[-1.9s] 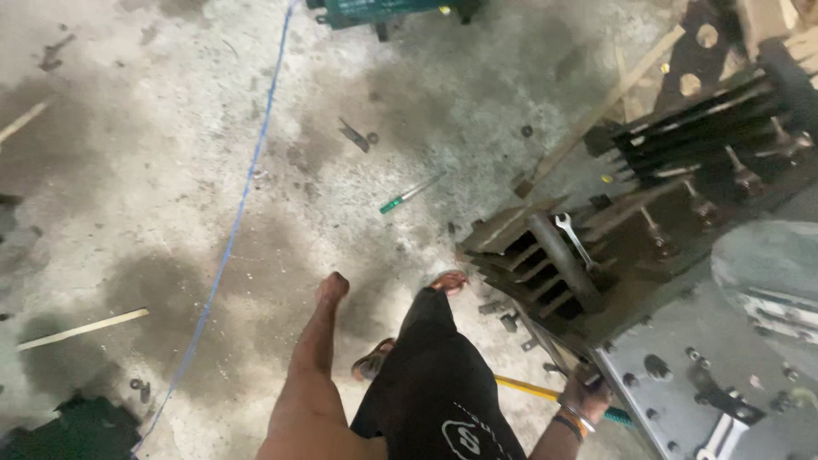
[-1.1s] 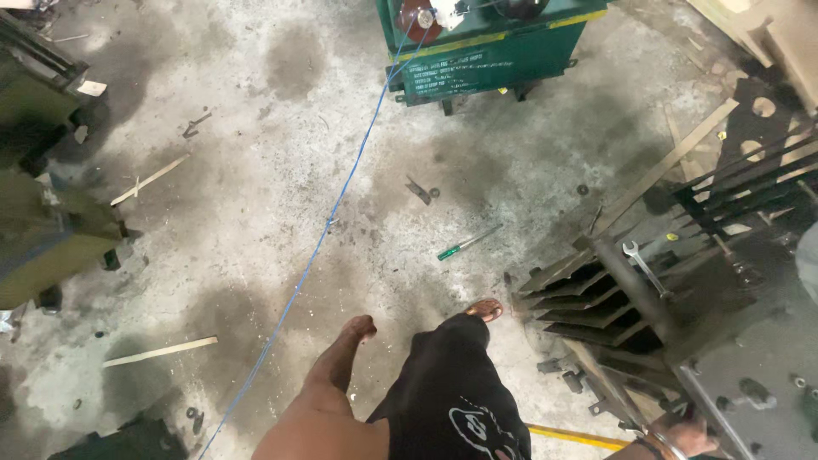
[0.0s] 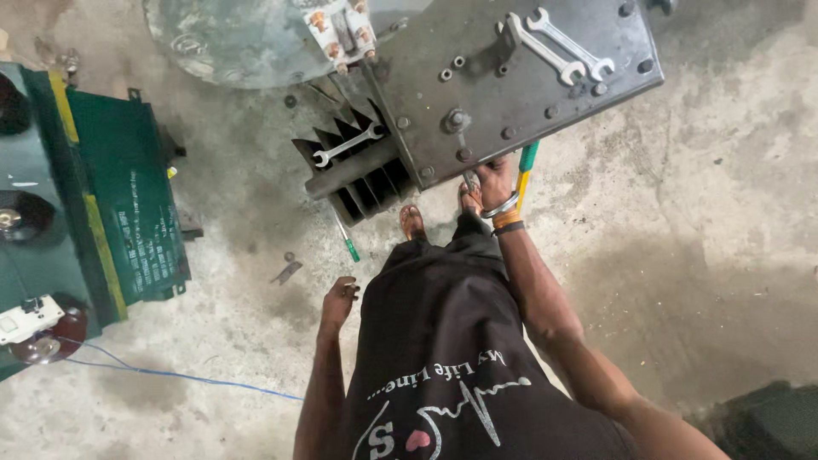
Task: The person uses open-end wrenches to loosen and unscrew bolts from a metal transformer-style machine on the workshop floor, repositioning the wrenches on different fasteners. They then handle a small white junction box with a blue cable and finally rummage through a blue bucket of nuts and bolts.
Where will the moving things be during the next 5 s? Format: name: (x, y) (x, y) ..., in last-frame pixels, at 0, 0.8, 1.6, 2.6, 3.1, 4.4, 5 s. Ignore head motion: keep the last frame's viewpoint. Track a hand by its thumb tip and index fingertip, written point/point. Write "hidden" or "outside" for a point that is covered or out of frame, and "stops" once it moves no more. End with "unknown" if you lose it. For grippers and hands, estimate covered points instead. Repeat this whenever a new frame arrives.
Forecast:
silver double open-end wrench: (543, 49) (543, 49) (543, 49) (543, 49) (526, 58) (486, 211) (490, 200)
shiny silver double open-end wrench: (570, 45) (570, 45) (570, 45) (570, 45) (570, 45) (549, 56) (579, 91)
yellow pole with green grip: (525, 172) (525, 172) (592, 191) (653, 52) (651, 25) stops
left hand: (356, 278)/(357, 271) (443, 197)/(459, 179) (438, 193)/(456, 186) (466, 162)/(460, 149) (539, 102)/(543, 70) (470, 210)/(457, 201) (466, 194)/(447, 185)
right hand: (468, 155)/(462, 143) (549, 167)/(542, 161) (595, 152)/(603, 149) (627, 56)/(644, 57) (666, 21)/(673, 17) (552, 92)/(554, 50) (590, 111)/(583, 103)

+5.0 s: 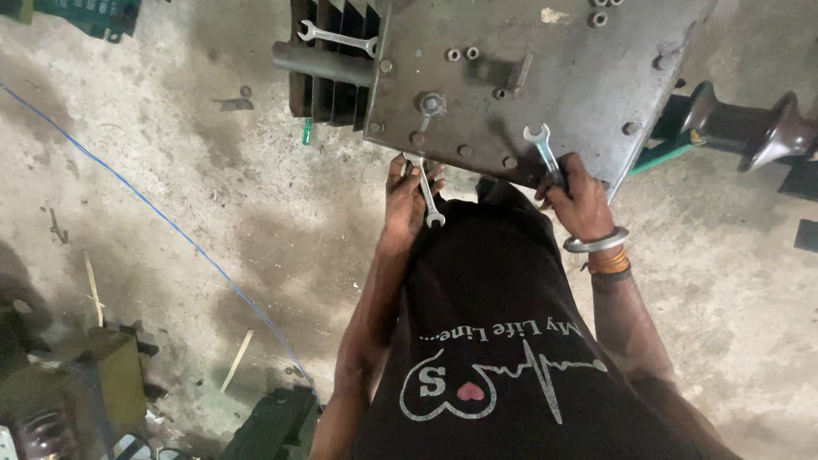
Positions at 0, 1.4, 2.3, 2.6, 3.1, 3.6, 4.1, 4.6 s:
silver double open-end wrench: (427, 192) (452, 176) (450, 179) (456, 175) (452, 177) (448, 178) (452, 178) (441, 185)
shiny silver double open-end wrench: (552, 166) (467, 142) (481, 180) (460, 157) (462, 145) (454, 125) (454, 129) (441, 171)
left hand: (417, 170)/(410, 150) (444, 152)/(436, 128) (449, 154)/(437, 132) (447, 147)/(438, 129) (439, 145)/(434, 127) (434, 141)/(428, 125) (439, 141)/(436, 125) (444, 144)/(447, 127)
right hand: (554, 186)/(555, 175) (482, 146)/(464, 126) (530, 148)/(514, 167) (496, 159)/(483, 140) (488, 140)/(472, 128) (482, 123)/(464, 117) (474, 132)/(460, 121) (493, 204)/(461, 193)

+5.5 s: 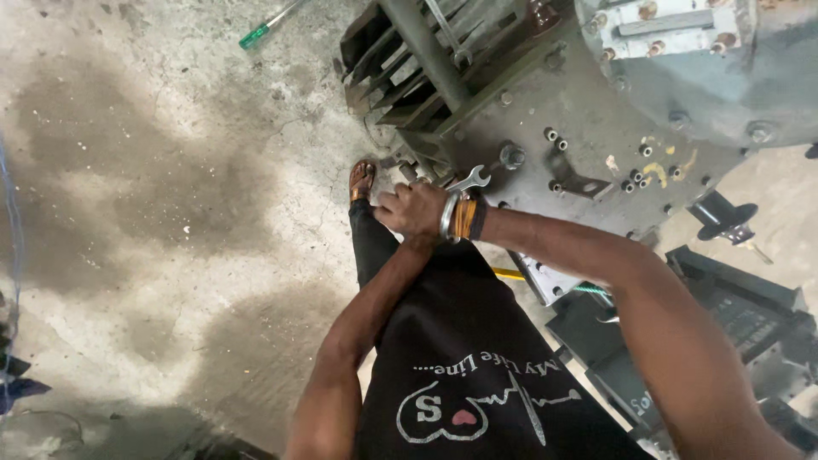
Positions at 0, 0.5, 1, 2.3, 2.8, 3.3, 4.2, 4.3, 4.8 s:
silver double open-end wrench: (453, 220) (453, 221) (457, 219) hidden (452, 213) (451, 214) (451, 219) (446, 219) (410, 242)
shiny silver double open-end wrench: (447, 192) (461, 164) (477, 131) (441, 192) (482, 203) (505, 138) (516, 190) (513, 191) (568, 215)
left hand: (462, 185)/(466, 182) (472, 184)/(476, 173) (474, 179)/(479, 171) (431, 189)/(431, 191) (464, 181)/(468, 172) (463, 185)/(469, 164) (459, 174)/(466, 175) (459, 176)/(465, 172) (426, 219)/(431, 209)
right hand: (392, 217)/(387, 208) (408, 108)/(391, 89) (445, 65)/(435, 55) (399, 227)/(400, 218) (486, 229)/(496, 213) (527, 109)/(523, 106) (538, 189)/(526, 184) (529, 191)/(523, 186) (584, 230)/(571, 220)

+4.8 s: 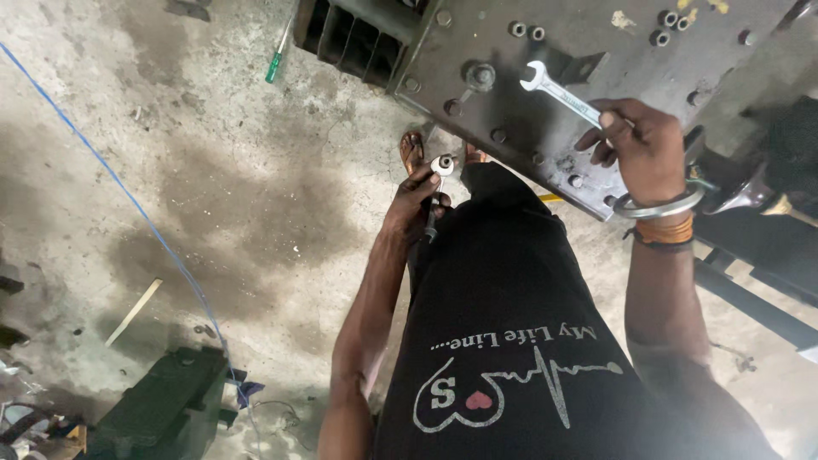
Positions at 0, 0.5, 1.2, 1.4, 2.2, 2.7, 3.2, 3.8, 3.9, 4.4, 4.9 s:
silver double open-end wrench: (435, 201) (469, 160) (423, 131) (399, 112) (381, 120) (403, 85) (409, 99) (469, 98) (472, 110) (474, 114) (458, 106)
shiny silver double open-end wrench: (579, 106) (560, 138) (498, 181) (506, 197) (445, 170) (433, 171) (432, 178) (439, 183) (408, 173) (433, 187) (416, 171)
small steel hex nut: (445, 162) (494, 114) (527, 101) stops
left hand: (440, 173)/(446, 160) (476, 138)/(480, 118) (424, 134)/(426, 117) (411, 114)/(418, 108) (437, 137)/(460, 109) (427, 114)/(444, 113) (425, 110)/(429, 108) (462, 111)/(500, 95) (462, 103)/(505, 100) (439, 108)/(451, 86) (408, 117)/(428, 90)
right hand: (604, 116)/(589, 111) (587, 151)/(571, 144) (512, 205)/(498, 208) (494, 195)/(481, 197) (453, 189)/(443, 186) (431, 176)/(426, 176) (427, 166)/(419, 172) (426, 173)/(422, 181) (424, 170)/(418, 182) (431, 178)/(427, 189) (423, 171)/(420, 181)

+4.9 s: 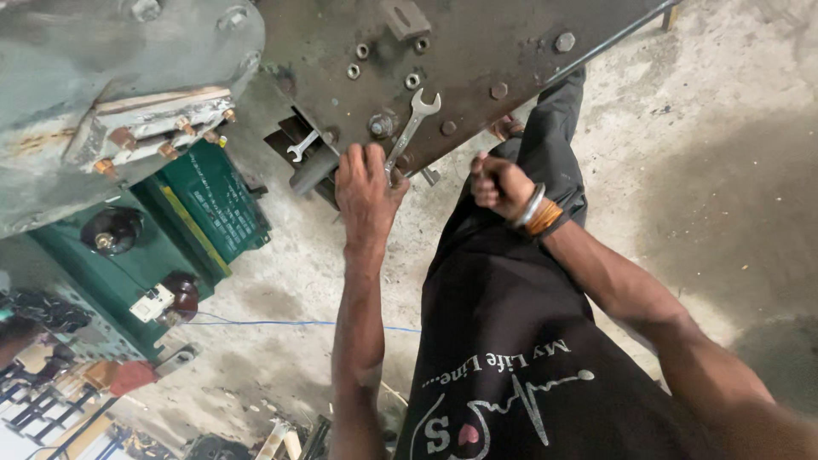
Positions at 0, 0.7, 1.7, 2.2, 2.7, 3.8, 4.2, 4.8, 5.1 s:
silver double open-end wrench: (404, 138) (356, 84) stops
shiny silver double open-end wrench: (481, 169) (481, 173) (525, 145) (472, 165) (443, 172) (361, 150) (466, 145) (440, 165) (426, 79)
left hand: (402, 179)/(380, 160) (358, 136)/(347, 121) (421, 132)/(410, 148) (414, 153)/(408, 138) (419, 136)/(410, 132) (418, 149)/(414, 133) (404, 162)/(388, 144) (390, 152)/(383, 134) (411, 138)/(400, 124)
right hand: (487, 160)/(491, 171) (487, 165)/(495, 175) (538, 176)/(545, 181) (480, 188)/(483, 196) (437, 200)/(436, 200) (328, 157)/(353, 166) (485, 178)/(484, 182) (431, 196)/(456, 195) (429, 28)/(424, 55)

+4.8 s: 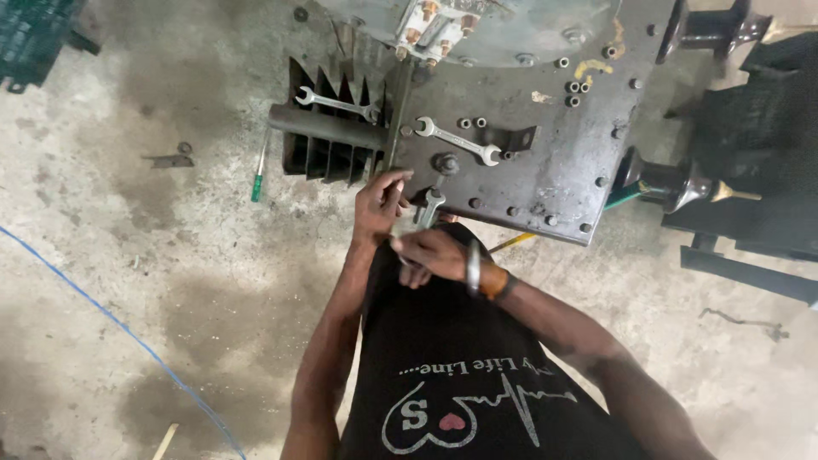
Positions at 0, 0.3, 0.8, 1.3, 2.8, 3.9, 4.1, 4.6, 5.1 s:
shiny silver double open-end wrench: (423, 226) (476, 179) (476, 206) (466, 223) (434, 206) (429, 177) (476, 136) (476, 166) (464, 205)
left hand: (399, 187)/(408, 173) (416, 193)/(422, 180) (415, 193)/(421, 180) (413, 197)/(422, 184) (425, 178)/(425, 157) (434, 165)/(436, 141) (430, 164)/(431, 145) (430, 177)/(430, 160) (427, 194)/(428, 177)
right hand: (402, 239)/(409, 253) (509, 164)/(487, 169) (498, 204)/(491, 215) (469, 243)/(468, 252) (436, 192)/(424, 208) (440, 149)/(436, 138) (507, 114)/(503, 118) (500, 163)/(492, 168) (470, 230)/(473, 240)

